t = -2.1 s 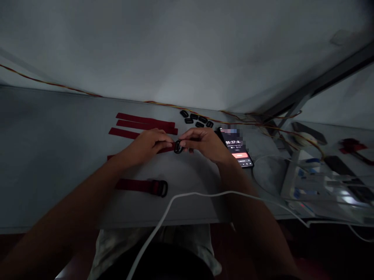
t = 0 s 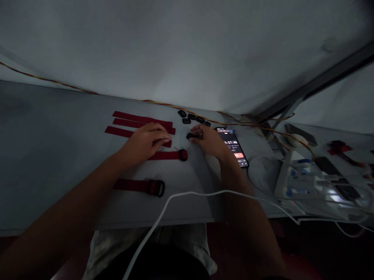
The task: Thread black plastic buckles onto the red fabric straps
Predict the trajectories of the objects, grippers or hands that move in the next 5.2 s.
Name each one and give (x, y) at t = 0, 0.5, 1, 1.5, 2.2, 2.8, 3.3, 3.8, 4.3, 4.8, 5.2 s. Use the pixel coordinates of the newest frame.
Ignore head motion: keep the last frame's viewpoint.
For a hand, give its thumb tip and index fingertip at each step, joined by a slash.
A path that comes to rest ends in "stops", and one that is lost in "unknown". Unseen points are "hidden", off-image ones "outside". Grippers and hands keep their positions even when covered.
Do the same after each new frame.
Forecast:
red fabric strap: (153, 156) (153, 156) (148, 164) (184, 138) (179, 134) (172, 136) (168, 137) (173, 146) (181, 148) (180, 142) (166, 137)
black plastic buckle: (183, 155) (184, 155) (185, 154) hidden hidden hidden hidden (170, 157) (180, 148) (190, 139) (171, 150)
black plastic buckle: (191, 136) (165, 125) (158, 124) (149, 118) (159, 131) (160, 135) (169, 136) (168, 142) (170, 144) (169, 142) (171, 136)
left hand: (168, 139)/(171, 139) (167, 126)/(161, 127) (161, 124)/(164, 114) (152, 114)/(153, 109) (163, 123)/(164, 123) (165, 127)/(163, 126) (170, 139)/(168, 128) (173, 142)/(168, 133) (175, 141)/(174, 137) (172, 140)/(169, 134) (162, 136)/(154, 132)
right hand: (191, 139)/(190, 133) (158, 142)/(172, 132) (141, 166)/(147, 158) (170, 131)/(163, 128) (171, 132)/(167, 128) (171, 133)/(170, 139) (171, 131)/(173, 132) (190, 123)/(187, 125) (170, 144)/(178, 140) (166, 153)/(173, 136) (168, 144)/(173, 132)

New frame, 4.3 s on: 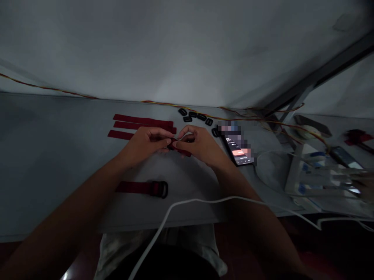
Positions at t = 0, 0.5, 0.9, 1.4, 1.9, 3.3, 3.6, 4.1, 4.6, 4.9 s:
red fabric strap: (182, 149) (180, 142) (165, 138) (166, 152) (169, 151) (172, 143) (174, 142) (172, 141) (169, 138) (173, 143)
black plastic buckle: (182, 148) (192, 139) (172, 151) (175, 150) (177, 150) (175, 142) hidden hidden hidden (168, 149)
black plastic buckle: (172, 144) (171, 142) (172, 137) (163, 152) (159, 150) hidden hidden (170, 139) hidden hidden
left hand: (176, 141)/(175, 137) (173, 140)/(170, 134) (163, 137)/(154, 133) (166, 156)/(167, 139) (165, 156)/(170, 151) (177, 138)/(173, 128) (175, 144)/(174, 131) (175, 148)/(173, 128) (172, 136)/(168, 130) (174, 141)/(173, 133)
right hand: (171, 144)/(179, 140) (167, 154)/(174, 136) (169, 145)/(174, 133) (168, 160)/(167, 147) (179, 152)/(178, 148) (177, 132)/(180, 132) (175, 136)/(179, 137) (173, 144)/(182, 136) (174, 134)/(174, 130) (176, 138)/(177, 139)

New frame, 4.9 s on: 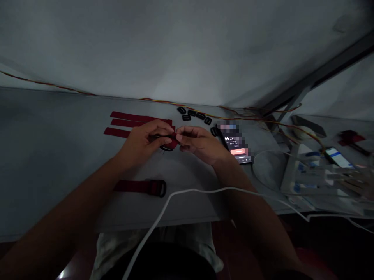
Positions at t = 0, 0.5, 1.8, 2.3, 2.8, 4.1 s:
red fabric strap: (172, 142) (180, 131) (166, 133) (163, 136) stops
black plastic buckle: (167, 148) (175, 147) hidden hidden hidden (181, 134)
left hand: (173, 139)/(172, 131) (179, 148)/(171, 141) (161, 132)/(169, 128) (170, 138)/(179, 131) (173, 135)/(171, 131) (174, 140)/(178, 131)
right hand: (175, 137)/(176, 137) (186, 118)/(188, 125) (171, 132)/(173, 131) (173, 133)/(179, 134) (169, 130)/(171, 126) (170, 143)/(178, 125)

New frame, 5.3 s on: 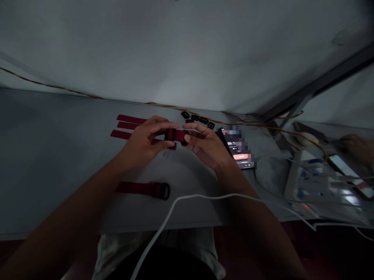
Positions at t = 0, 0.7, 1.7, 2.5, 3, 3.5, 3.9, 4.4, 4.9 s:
red fabric strap: (169, 135) (169, 138) (166, 132) (139, 172) (128, 170) (133, 171) stops
red fabric strap: (126, 136) (126, 136) (126, 136) (126, 136) (126, 136) (138, 138) (132, 150) (135, 149) (144, 142)
black plastic buckle: (185, 138) (191, 139) (193, 139) (168, 169) (154, 170) stops
black plastic buckle: (171, 135) (182, 137) (183, 137) (154, 172) (145, 170) stops
black plastic buckle: (186, 115) (186, 115) (186, 115) (186, 115) (186, 115) (186, 115) (185, 114) (183, 113) (181, 140)
left hand: (176, 143)/(180, 127) (177, 146)/(175, 130) (157, 132)/(168, 132) (147, 194)/(154, 172) (127, 189)/(133, 163) (171, 149)/(175, 144) (169, 149)/(169, 150) (170, 140)/(170, 143) (171, 135)/(174, 139)
right hand: (184, 136)/(184, 127) (176, 146)/(178, 130) (174, 143)/(176, 139) (149, 179)/(145, 173) (188, 138)/(185, 137) (204, 132)/(194, 121) (187, 120)/(184, 115) (184, 114)/(182, 110) (180, 139)/(176, 139)

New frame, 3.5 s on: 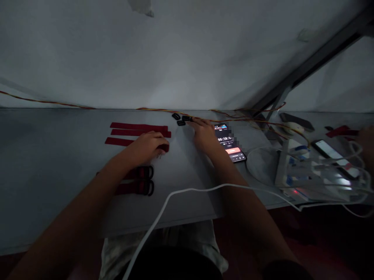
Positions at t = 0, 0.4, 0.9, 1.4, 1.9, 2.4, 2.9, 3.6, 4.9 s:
red fabric strap: (131, 143) (127, 155) (128, 153) (136, 147) (136, 155) (141, 151) (156, 153) (163, 152) (161, 145)
black plastic buckle: (176, 117) (175, 116) (174, 115) (170, 141) (169, 148) (171, 148) (187, 152) (195, 156) (202, 154)
black plastic buckle: (181, 123) (181, 123) (181, 123) (181, 123) (181, 123) (181, 123) (181, 123) (183, 121) (150, 140)
left hand: (165, 150)/(169, 146) (162, 150)/(163, 151) (162, 142)/(163, 145) (162, 137)/(166, 140) (167, 145)/(170, 146) (167, 144)/(165, 144) (158, 146)/(162, 146) (183, 122)/(181, 119) (151, 138)/(152, 135)
right hand: (195, 131)/(186, 122) (178, 121)/(175, 117) (175, 116)/(173, 112) (170, 140)/(167, 140) (170, 147)/(167, 142) (170, 149)/(171, 148) (195, 144)/(185, 143) (162, 149)/(158, 148) (161, 145)/(160, 150)

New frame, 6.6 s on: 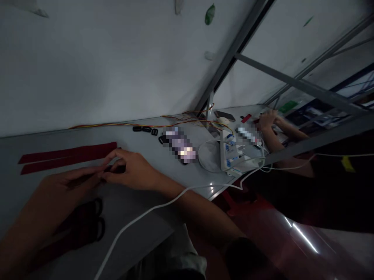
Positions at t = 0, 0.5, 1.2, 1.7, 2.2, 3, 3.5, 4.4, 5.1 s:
red fabric strap: (105, 169) (107, 167) (110, 167) (109, 167) (89, 170) (120, 171) (108, 174) (106, 178) (111, 186)
black plastic buckle: hidden hidden hidden hidden hidden (142, 161) (120, 172) (103, 188) (106, 195)
black plastic buckle: hidden hidden (103, 171) (101, 168) (114, 165) (108, 174) hidden hidden hidden
right hand: (97, 180)/(103, 168) (102, 176)/(100, 168) (101, 168)/(105, 164) (91, 179)/(101, 166) (102, 179)/(103, 162) (132, 168)/(129, 164) (122, 165)/(121, 165) (102, 175)/(112, 168) (105, 182)/(121, 173)

